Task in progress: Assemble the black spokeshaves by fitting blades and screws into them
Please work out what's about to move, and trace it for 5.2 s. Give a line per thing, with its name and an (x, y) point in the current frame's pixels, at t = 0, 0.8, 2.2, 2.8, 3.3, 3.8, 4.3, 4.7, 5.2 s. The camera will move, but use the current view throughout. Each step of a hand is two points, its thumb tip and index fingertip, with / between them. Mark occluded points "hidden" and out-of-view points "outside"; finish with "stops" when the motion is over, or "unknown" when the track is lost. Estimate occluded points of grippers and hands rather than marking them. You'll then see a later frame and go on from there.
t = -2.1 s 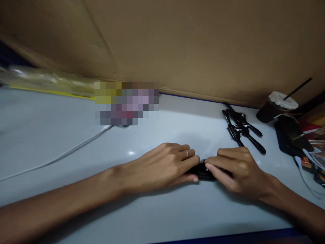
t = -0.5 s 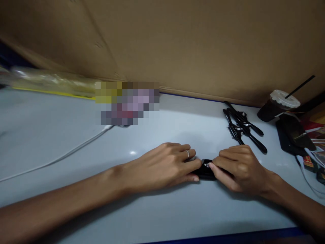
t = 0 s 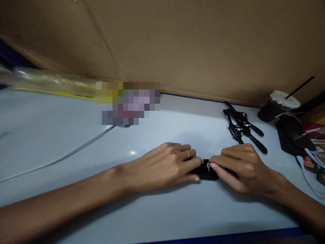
left hand: (201, 177)/(191, 168) (201, 175)/(197, 164) (200, 174)/(191, 169) stops
right hand: (215, 164)/(215, 168) (226, 169)/(218, 170) (218, 162)/(215, 168) (211, 162)/(217, 169) (222, 158)/(218, 161) (224, 168)/(222, 170) stops

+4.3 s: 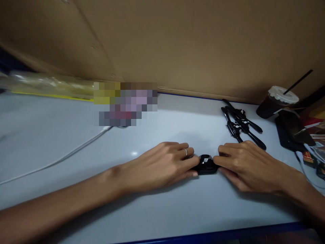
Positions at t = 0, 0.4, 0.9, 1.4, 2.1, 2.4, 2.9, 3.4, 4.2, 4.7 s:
black spokeshave: (206, 165) (206, 165) (206, 165) (204, 166) (203, 166) (202, 165) (205, 139) (204, 136) (205, 133) (204, 128)
black spokeshave: (241, 115) (241, 115) (241, 115) (241, 115) (241, 115) (241, 115) (241, 115) (241, 115) (247, 115) (231, 118)
left hand: (198, 171)/(189, 167) (197, 170)/(189, 168) (197, 170)/(189, 168) (198, 171)/(190, 168) (198, 171)/(190, 169) (200, 170)/(192, 169) (195, 144)/(195, 138) (194, 137)/(198, 129) (195, 137)/(197, 129) (186, 125)/(191, 120)
right hand: (226, 164)/(221, 168) (225, 165)/(219, 166) (224, 165)/(219, 166) (205, 161)/(211, 165) (207, 158)/(208, 166) (206, 158)/(205, 160) (232, 121)/(231, 122) unknown

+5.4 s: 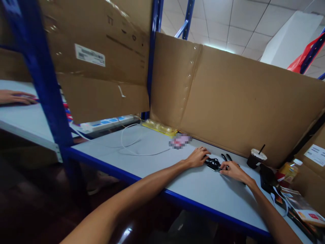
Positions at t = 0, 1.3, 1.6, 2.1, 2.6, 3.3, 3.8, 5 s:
left hand: (208, 157)/(211, 155) (212, 171)/(209, 165) stops
right hand: (220, 172)/(221, 171) (213, 167)/(211, 166) (213, 167)/(211, 166) (214, 166)/(211, 166) (212, 167)/(210, 167) (212, 167)/(208, 167) (212, 166)/(209, 168) (210, 165)/(209, 166)

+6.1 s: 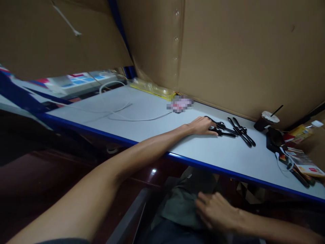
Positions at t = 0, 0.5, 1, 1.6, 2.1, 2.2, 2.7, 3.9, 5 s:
black spokeshave: (219, 131) (219, 131) (219, 131) (218, 132) (218, 132) (215, 130) (211, 131) (213, 130) (216, 130)

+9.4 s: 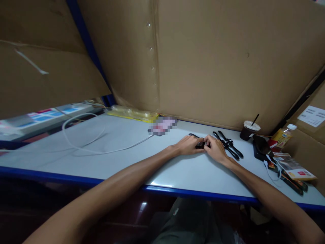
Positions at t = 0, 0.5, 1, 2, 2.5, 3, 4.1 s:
black spokeshave: (202, 146) (201, 146) (201, 146) (207, 151) (208, 151) stops
left hand: (204, 150)/(202, 144) (204, 151)/(202, 145) (204, 151)/(202, 145) (206, 156)/(196, 152) (206, 155)/(197, 153) (206, 155)/(197, 152) (209, 157)/(200, 154)
right hand: (206, 146)/(204, 143) (204, 147)/(204, 146) (205, 145)/(204, 144) (227, 128)/(228, 135) (217, 133)/(218, 139) (218, 131)/(215, 135) (208, 140)/(206, 139)

